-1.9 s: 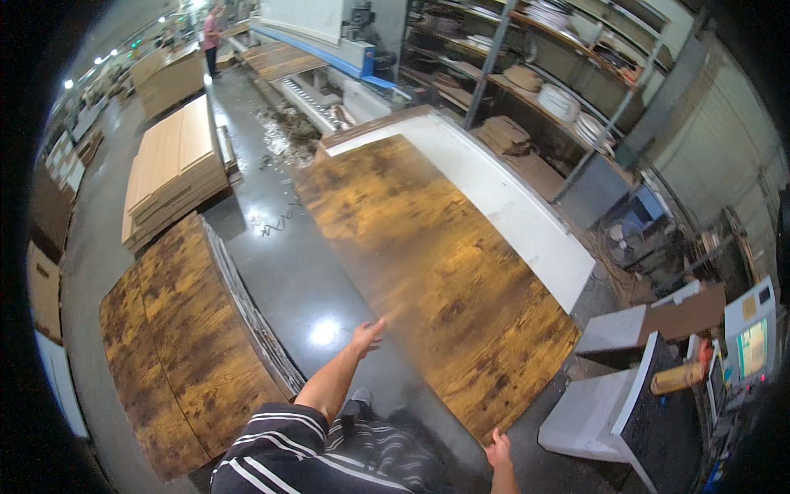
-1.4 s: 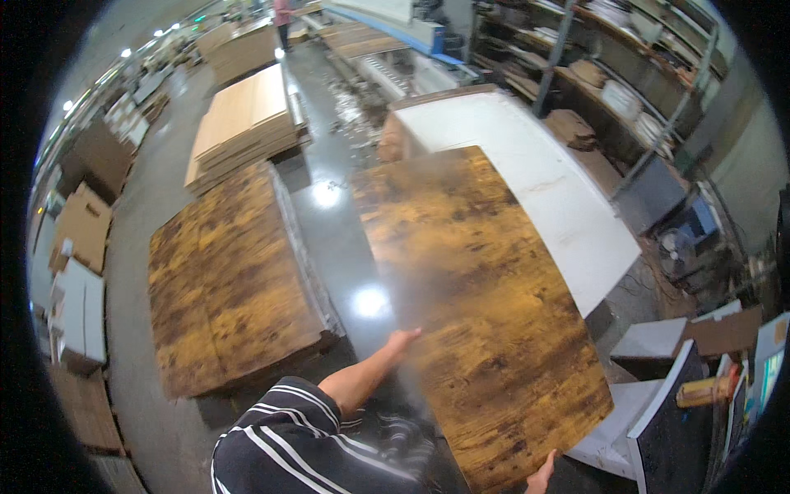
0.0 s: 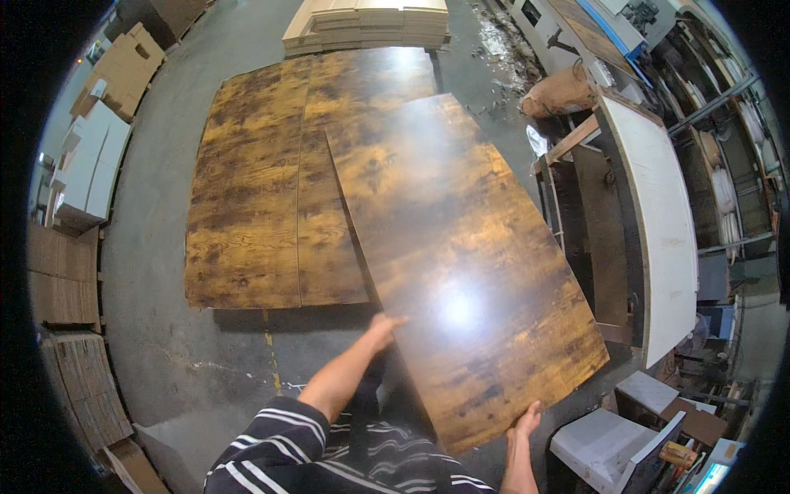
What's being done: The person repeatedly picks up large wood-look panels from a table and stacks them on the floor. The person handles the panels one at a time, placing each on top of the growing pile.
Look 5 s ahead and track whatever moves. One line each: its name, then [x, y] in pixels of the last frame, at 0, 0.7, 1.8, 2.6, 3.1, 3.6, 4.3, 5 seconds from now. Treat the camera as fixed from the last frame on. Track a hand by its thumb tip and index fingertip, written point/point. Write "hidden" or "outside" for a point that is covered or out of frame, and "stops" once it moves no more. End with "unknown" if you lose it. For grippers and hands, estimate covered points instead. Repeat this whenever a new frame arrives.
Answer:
rustic brown wood-look panel: [457, 266] [394, 208] [379, 194] [378, 180] [395, 158] stops
rustic brown wood-look panel: [590, 35] [590, 35] [590, 35] [590, 35] [590, 35] [590, 35] [655, 165] [621, 206]
left hand: [403, 320]/[398, 315] [341, 360]/[342, 370] [316, 311]/[319, 320] [315, 301]/[320, 311] [346, 336]/[337, 339] [419, 325]/[415, 322] [430, 304]/[421, 303] [590, 213]/[570, 207]
right hand: [538, 402]/[532, 403] [462, 343]/[456, 345] [448, 302]/[455, 306] [444, 297]/[450, 297] [458, 341]/[457, 346] [588, 334]/[581, 336] [638, 247]/[630, 251] [597, 354]/[588, 357]

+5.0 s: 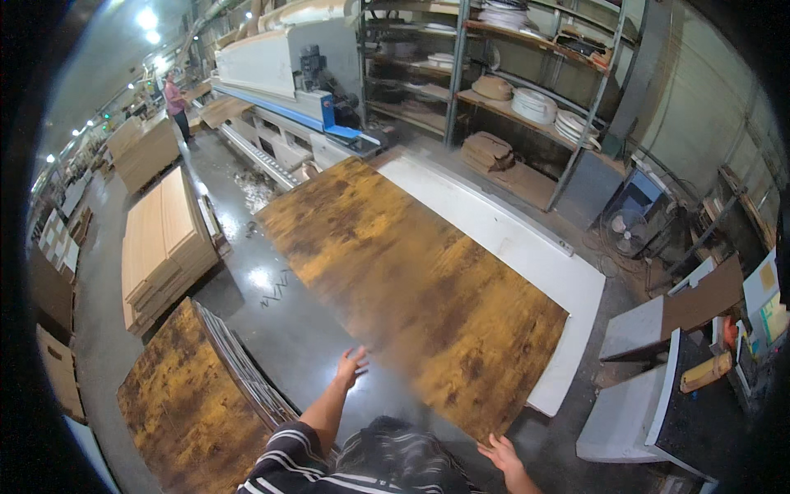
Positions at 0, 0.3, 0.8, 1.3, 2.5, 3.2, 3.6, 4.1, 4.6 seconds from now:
rustic brown wood-look panel: [407, 290] [431, 344] [384, 356] [258, 361] [168, 358] [171, 355] [174, 351] [179, 344] [180, 351]
left hand: [362, 351]/[353, 351] [360, 361]/[361, 363] [345, 400]/[329, 410] [268, 426]/[273, 423] [230, 388]/[228, 412] [235, 394]/[218, 406] [246, 383]/[228, 393] [254, 391]/[233, 396] [256, 400]/[235, 400]
right hand: [492, 436]/[493, 437] [550, 455]/[549, 464] [580, 411]/[576, 421] [479, 299]/[479, 311] [246, 293]/[251, 302] [228, 340]/[238, 342] [226, 356]/[237, 355] [200, 308]/[200, 306] [202, 312]/[204, 311]

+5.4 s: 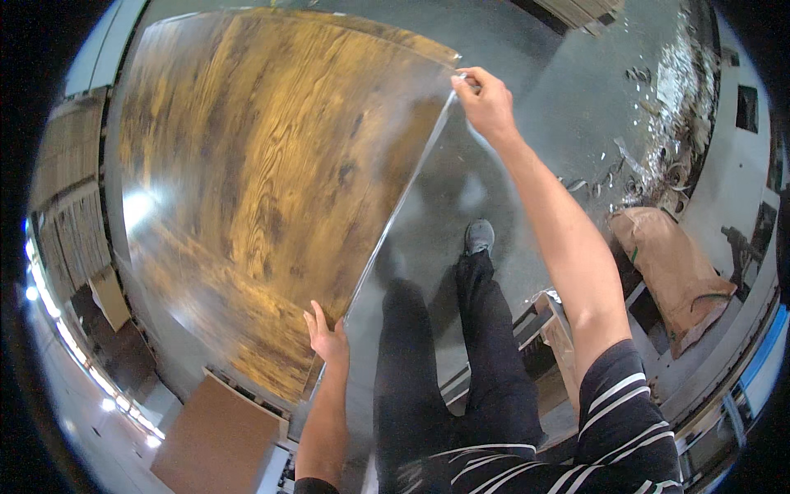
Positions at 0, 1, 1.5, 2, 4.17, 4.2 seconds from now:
rustic brown wood-look panel: [272, 148] [194, 184] stops
rustic brown wood-look panel: hidden [669, 437] [669, 437] [597, 433] [307, 446] [303, 439]
left hand: [339, 321]/[312, 302] [329, 365]/[327, 348] [347, 384]/[349, 375] [407, 429]/[410, 419] [254, 473]/[258, 466] [249, 467]/[254, 457]
right hand: [456, 80]/[460, 75] [465, 364]/[468, 356] outside [492, 486]/[491, 474] outside outside

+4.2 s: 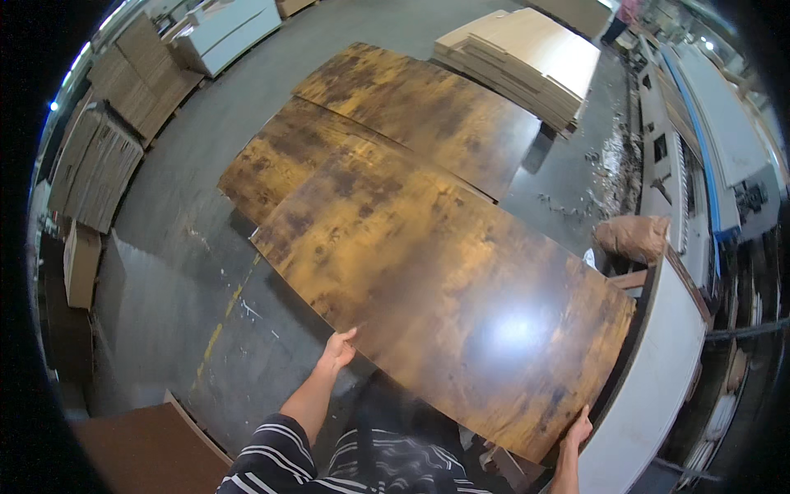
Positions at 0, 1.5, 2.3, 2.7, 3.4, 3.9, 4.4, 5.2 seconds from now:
rustic brown wood-look panel: [432, 282] [377, 230] [371, 229] [372, 224] [369, 231] [356, 237] [356, 239] [352, 232]
left hand: [357, 331]/[361, 326] [331, 277]/[304, 270] [336, 277]/[314, 264] [427, 294]/[412, 258] [428, 295]/[411, 260] [334, 282]/[305, 284] [328, 282]/[302, 277] [412, 347]/[389, 365]
right hand: [587, 409]/[573, 415] [461, 271]/[470, 275] [476, 250]/[486, 253] [494, 209]/[489, 216] [493, 214]/[491, 222] [491, 226]/[493, 230] [489, 231]/[491, 235] [523, 157]/[533, 165]

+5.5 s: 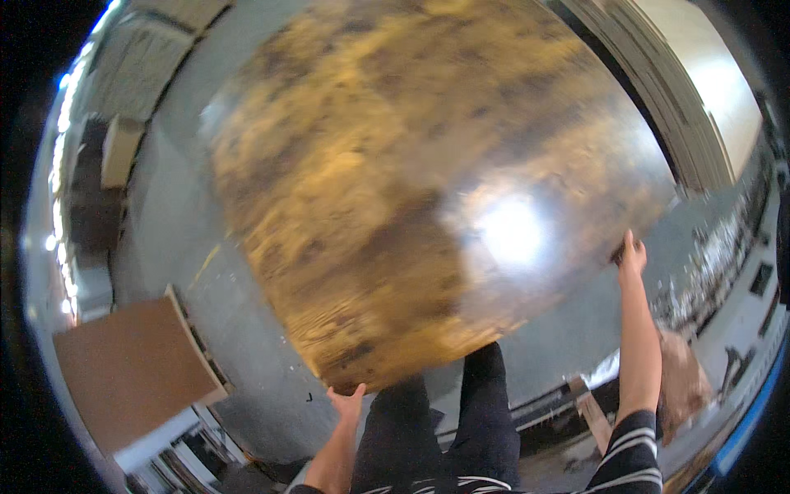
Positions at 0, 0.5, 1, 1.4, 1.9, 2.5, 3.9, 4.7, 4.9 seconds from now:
rustic brown wood-look panel: [339, 228] [348, 181] stops
rustic brown wood-look panel: hidden [597, 491] [597, 491] [597, 491] [585, 490] outside outside [547, 353] [574, 314]
left hand: [362, 384]/[332, 385] [354, 390]/[356, 384] [353, 402]/[351, 391] [360, 423]/[362, 416] [337, 418]/[342, 413] [336, 402]/[342, 394] [374, 454]/[381, 449] [461, 351]/[466, 344] [490, 310]/[493, 305]
right hand: [628, 233]/[632, 238] [505, 438]/[507, 434] outside outside outside/[523, 488] outside outside [559, 480]/[553, 474] [593, 452]/[584, 448]

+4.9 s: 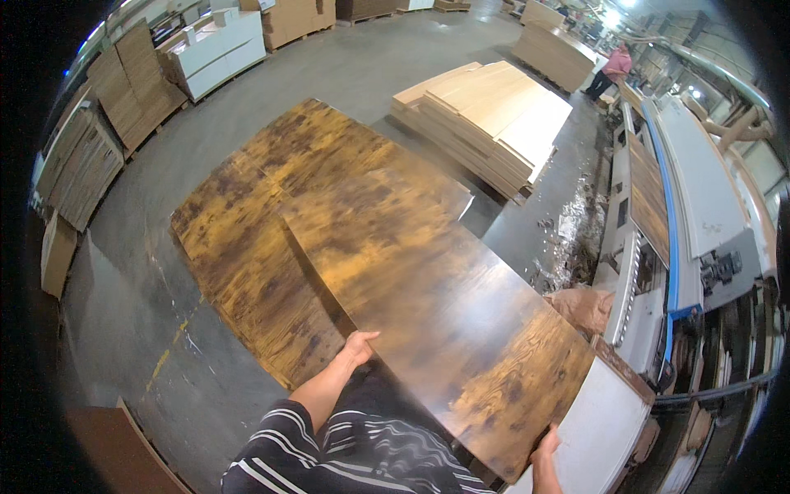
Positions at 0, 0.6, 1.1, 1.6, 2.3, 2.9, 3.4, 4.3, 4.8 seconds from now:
rustic brown wood-look panel: [438, 309] [449, 235] [402, 189] [373, 168] [347, 187] [332, 189] [329, 188] [332, 191] [348, 214]
left hand: [378, 332]/[382, 332] [356, 294]/[354, 298] [363, 287]/[358, 290] [401, 306]/[394, 309] [451, 282]/[450, 302] [464, 280]/[477, 287] [459, 261]/[471, 270] [452, 244]/[460, 259] [444, 229]/[445, 242]
right hand: [551, 427]/[541, 431] [522, 350]/[521, 358] [454, 288]/[457, 296] [470, 268]/[470, 273] [441, 170]/[442, 172] [340, 134]/[342, 131] [326, 131]/[329, 124] [323, 127]/[327, 122] [321, 120]/[324, 121]

